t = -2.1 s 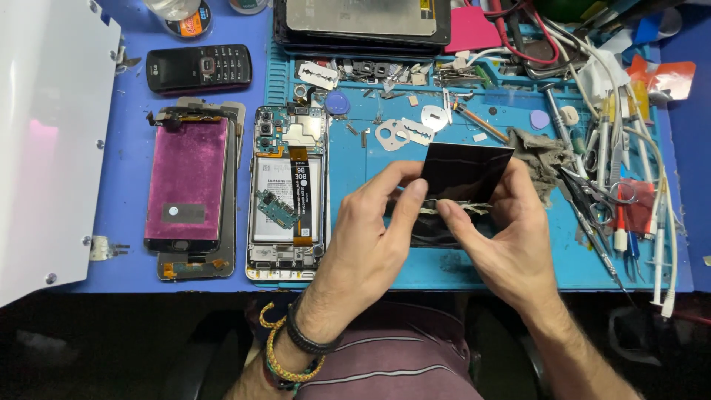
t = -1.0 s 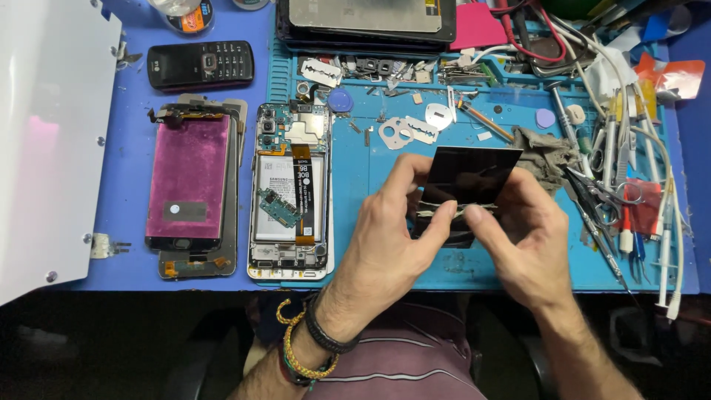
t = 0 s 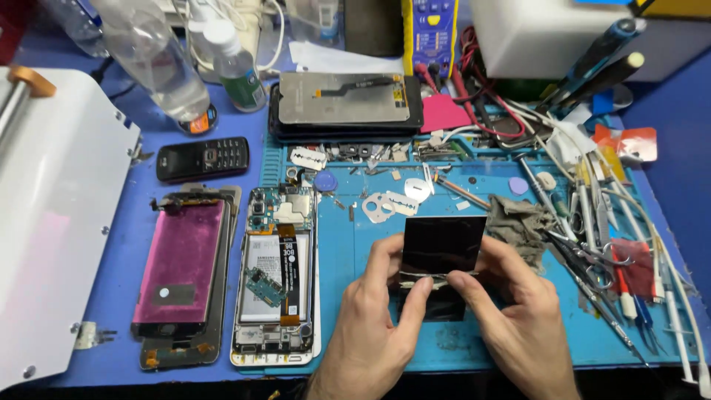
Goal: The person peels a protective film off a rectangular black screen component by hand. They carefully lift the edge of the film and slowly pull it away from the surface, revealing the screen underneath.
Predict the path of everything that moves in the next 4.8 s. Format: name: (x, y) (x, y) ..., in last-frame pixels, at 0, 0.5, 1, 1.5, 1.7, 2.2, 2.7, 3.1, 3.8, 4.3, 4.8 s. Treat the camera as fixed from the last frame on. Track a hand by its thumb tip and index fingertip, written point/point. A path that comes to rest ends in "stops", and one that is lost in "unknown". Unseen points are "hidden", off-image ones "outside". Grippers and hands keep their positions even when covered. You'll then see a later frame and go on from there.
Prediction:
right hand: (454, 285)/(466, 244) (453, 290)/(464, 252) (456, 298)/(462, 259) (451, 291)/(457, 253) (451, 294)/(454, 247) (458, 287)/(456, 247) (447, 294)/(453, 248) (461, 287)/(460, 257) (469, 281)/(478, 271) (479, 289)/(476, 273) (471, 287)/(470, 268)

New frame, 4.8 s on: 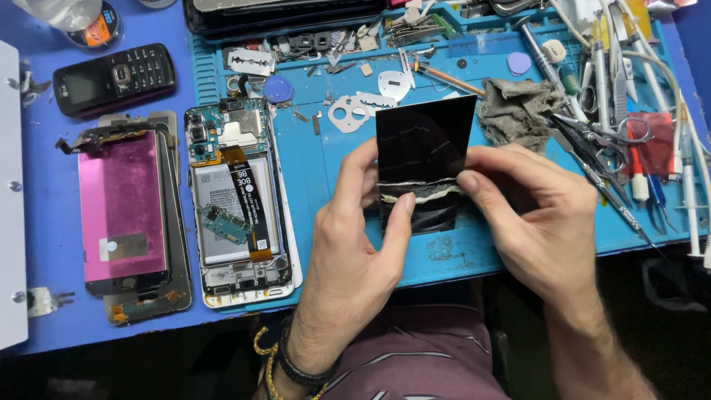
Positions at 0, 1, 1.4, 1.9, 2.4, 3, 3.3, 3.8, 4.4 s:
right hand: (467, 183)/(466, 161) (461, 183)/(467, 146) (465, 183)/(465, 152) (472, 179)/(468, 153) (475, 179)/(471, 145) (481, 177)/(471, 145) (464, 180)/(465, 150) (457, 180)/(460, 147) (465, 187)/(472, 150)

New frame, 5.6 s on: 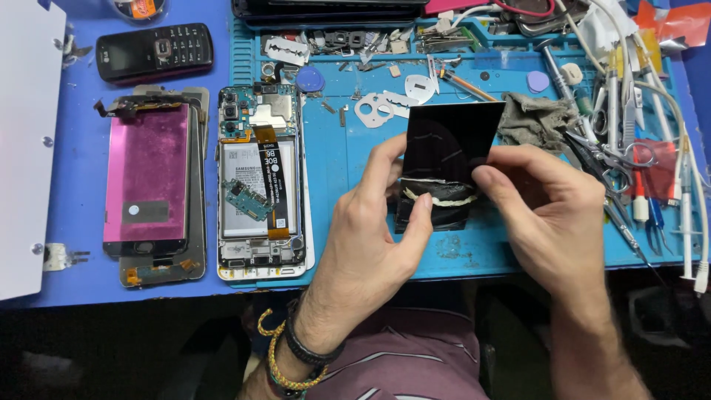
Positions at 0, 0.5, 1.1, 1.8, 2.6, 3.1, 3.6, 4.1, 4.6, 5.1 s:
black rectangular screen panel with film: (444, 167) (443, 174) (440, 180) (445, 170) (446, 171) (451, 169) (448, 169) (453, 172) (448, 172) (443, 170)
left hand: (424, 206)/(414, 140) (421, 215)/(414, 149) (446, 193)/(420, 134) (464, 197)/(442, 142) (455, 190)/(442, 142) (451, 198)/(439, 143) (451, 182)/(436, 147) (443, 198)/(444, 147) (435, 193)/(432, 165) (420, 183)/(421, 162)
right hand: (488, 177)/(487, 158) (482, 202)/(487, 162) (464, 206)/(471, 174) (470, 195)/(474, 170) (471, 197)/(470, 169) (464, 186)/(467, 166) (459, 197)/(463, 162) (456, 192)/(467, 157) (468, 190)/(472, 144) (444, 202)/(459, 151)

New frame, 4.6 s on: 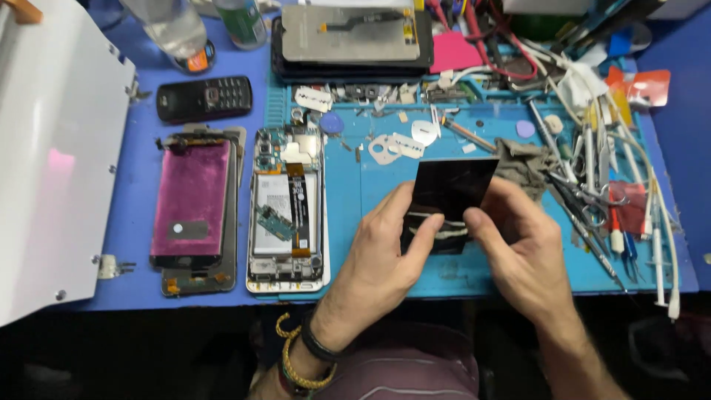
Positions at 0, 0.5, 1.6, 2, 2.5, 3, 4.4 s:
left hand: (436, 223)/(432, 199) (422, 214)/(423, 196) (408, 219)/(417, 187) (404, 215)/(414, 198) (405, 230)/(422, 184) (407, 220)/(417, 199) (419, 231)/(417, 204)
right hand: (464, 222)/(467, 183) (444, 233)/(455, 189) (425, 225)/(461, 160) (417, 230)/(463, 170) (417, 219)/(457, 153) (419, 235)/(451, 180) (430, 239)/(444, 184)

